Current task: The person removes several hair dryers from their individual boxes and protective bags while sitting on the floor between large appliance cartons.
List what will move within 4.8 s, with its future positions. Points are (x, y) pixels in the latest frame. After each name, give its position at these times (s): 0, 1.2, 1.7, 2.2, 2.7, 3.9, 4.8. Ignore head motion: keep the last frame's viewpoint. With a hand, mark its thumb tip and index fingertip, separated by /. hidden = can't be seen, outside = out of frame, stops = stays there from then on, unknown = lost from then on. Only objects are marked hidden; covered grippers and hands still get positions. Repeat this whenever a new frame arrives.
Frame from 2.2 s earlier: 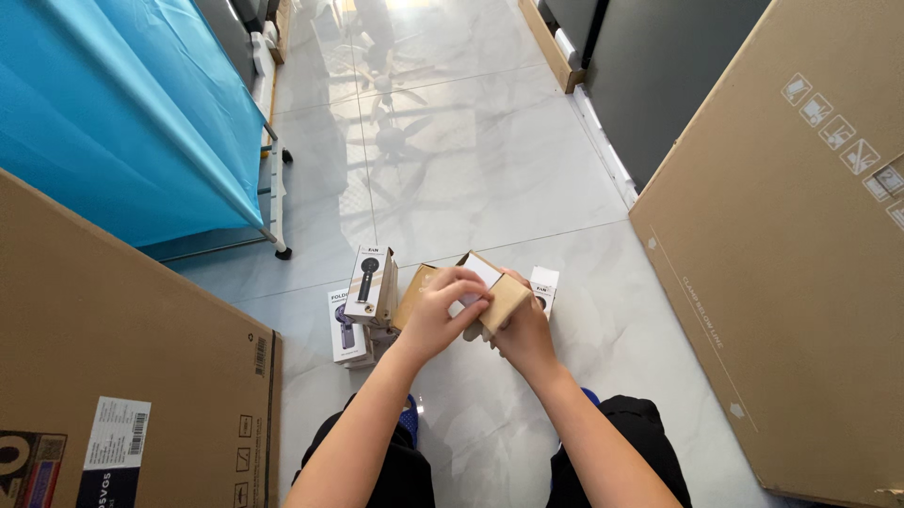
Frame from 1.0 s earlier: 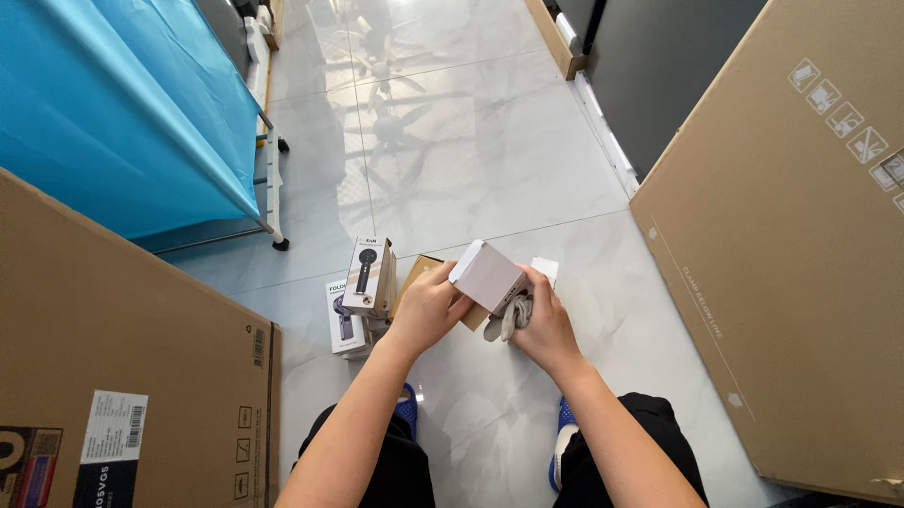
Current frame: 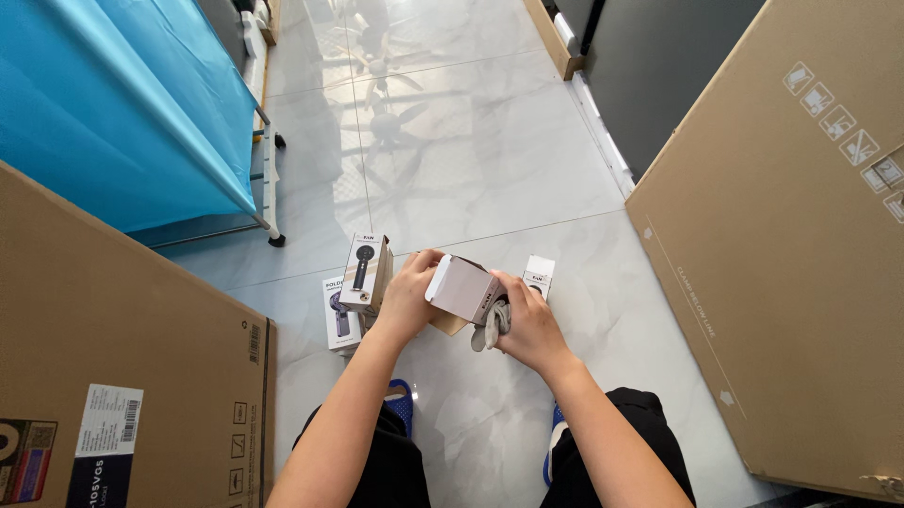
white fan product box: (463, 291) (466, 317) (474, 318) (504, 304) (531, 298) (531, 308) (531, 308)
white handheld fan: hidden (437, 277) (442, 272) (419, 241) (447, 248) (463, 269) (491, 244)
translucent white protective bag: hidden (426, 261) (431, 260) (419, 241) (444, 247) (462, 265) (485, 271)
bunched grey work gloves: (492, 325) (496, 326) (500, 327) (528, 312) (532, 311) (498, 311) (505, 314)
left hand: (438, 288)/(450, 271) (399, 244)/(410, 250) (439, 277)/(429, 242) (389, 228)/(375, 220) (413, 224)/(412, 214) (422, 254)/(442, 227) (488, 282)/(484, 264)
right hand: (480, 328)/(495, 273) (474, 335)/(485, 278) (476, 332)/(493, 280) (509, 311)/(519, 276) (520, 298)/(561, 298) (476, 324)/(479, 300) (481, 308)/(484, 293)

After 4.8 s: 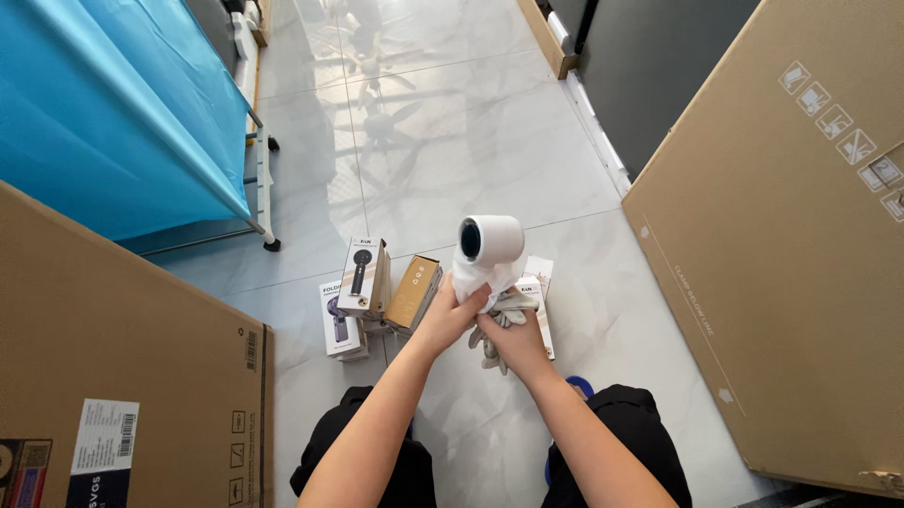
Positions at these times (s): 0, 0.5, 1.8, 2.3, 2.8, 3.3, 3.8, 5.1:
white handheld fan: (489, 251) (506, 282) (502, 249) (518, 262) (510, 300) (524, 308) (521, 282) (514, 267)
translucent white protective bag: (483, 278) (485, 319) (476, 355) (490, 362) (483, 369) (476, 375) (494, 365) (479, 363)
bunched grey work gloves: (504, 322) (555, 304) (488, 285) (494, 298) (553, 285) (564, 283) (537, 314) (527, 316)
left hand: (486, 289)/(481, 271) (490, 331)/(496, 307) (502, 317)/(508, 294) (502, 335)/(498, 309) (480, 342)/(476, 318) (508, 352)/(507, 344) (512, 339)/(520, 326) (512, 332)/(507, 303)
right hand: (479, 315)/(482, 300) (522, 298)/(544, 245) (488, 321)/(471, 296) (497, 294)/(486, 275) (564, 263)/(536, 247) (569, 265)/(541, 242) (556, 273)/(509, 256) (507, 294)/(539, 270)

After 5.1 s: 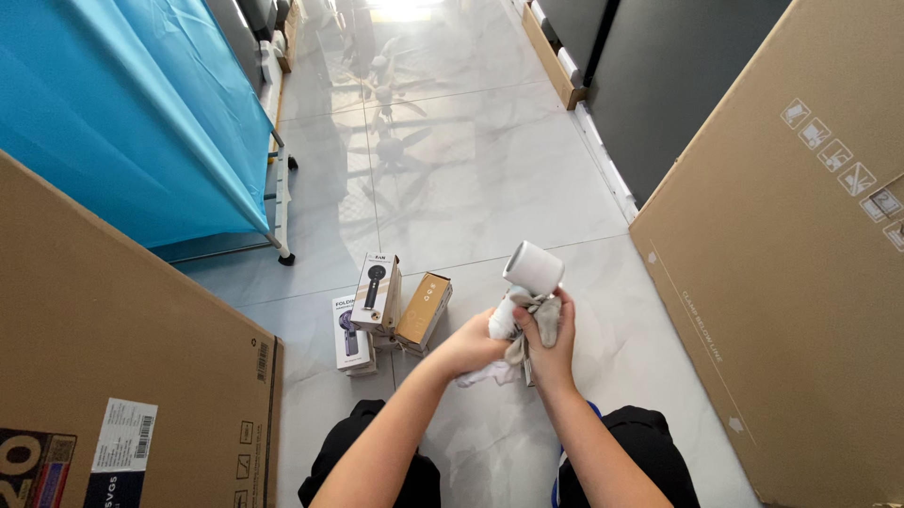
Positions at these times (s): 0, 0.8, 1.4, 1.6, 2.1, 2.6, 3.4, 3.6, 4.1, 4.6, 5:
white handheld fan: (525, 279) (520, 285) (529, 297) (529, 299) (521, 306) (505, 316) (505, 310) (502, 312) (478, 305) (485, 314) (474, 317)
translucent white protective bag: (489, 371) (478, 365) (493, 355) (488, 337) (478, 356) (474, 357) (481, 348) (486, 358) (472, 361) (483, 358) (471, 349)
bunched grey work gloves: (537, 327) (569, 327) (563, 331) (560, 332) (553, 333) (539, 341) (539, 336) (536, 337) (522, 333) (551, 328) (541, 325)
left hand: (521, 342)/(517, 315) (501, 347)/(511, 322) (505, 342)/(507, 329) (495, 323)/(490, 314) (486, 323)/(477, 322) (481, 310)/(485, 313) (486, 305)/(484, 265) (500, 324)/(498, 272) (468, 300)/(468, 271) (478, 316)/(484, 289) (470, 303)/(474, 286)
right hand: (518, 305)/(549, 283) (561, 295)/(562, 288) (539, 305)/(547, 269) (535, 308)/(540, 276) (527, 311)/(530, 285) (510, 332)/(506, 299) (513, 317)/(524, 294) (510, 319)/(518, 294) (495, 333)/(502, 323) (533, 308)/(540, 309) (523, 309)/(521, 285)

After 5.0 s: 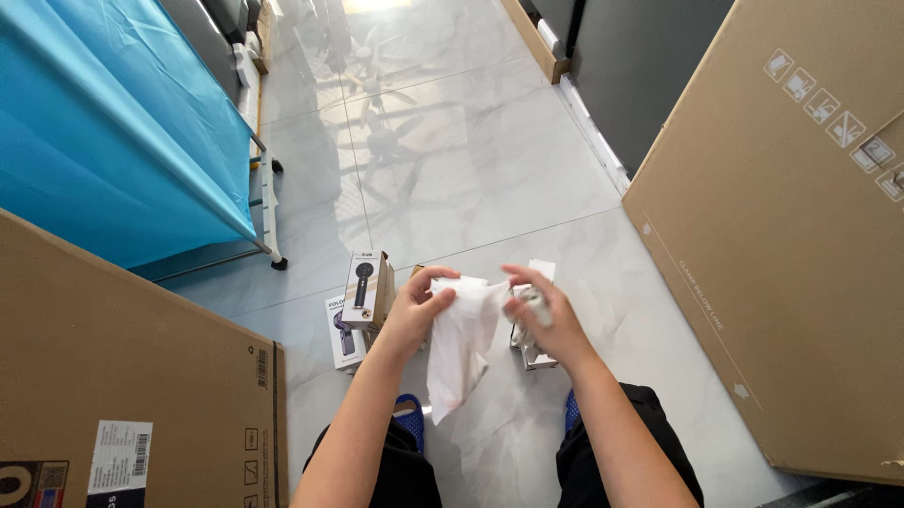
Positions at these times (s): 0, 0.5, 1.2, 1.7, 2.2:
white handheld fan: (460, 310) (476, 321) (499, 290) (511, 282) (517, 275)
translucent white protective bag: (460, 343) (472, 345) (488, 304) (503, 289) (510, 282)
left hand: (455, 297)/(458, 279) (467, 311)/(472, 294) (460, 295)/(457, 271) (461, 294)/(469, 297) (442, 277)/(473, 272)
right hand: (509, 298)/(505, 274) (511, 292)/(513, 279) (522, 281)/(523, 265) (537, 275)/(540, 256) (563, 266)/(548, 263)

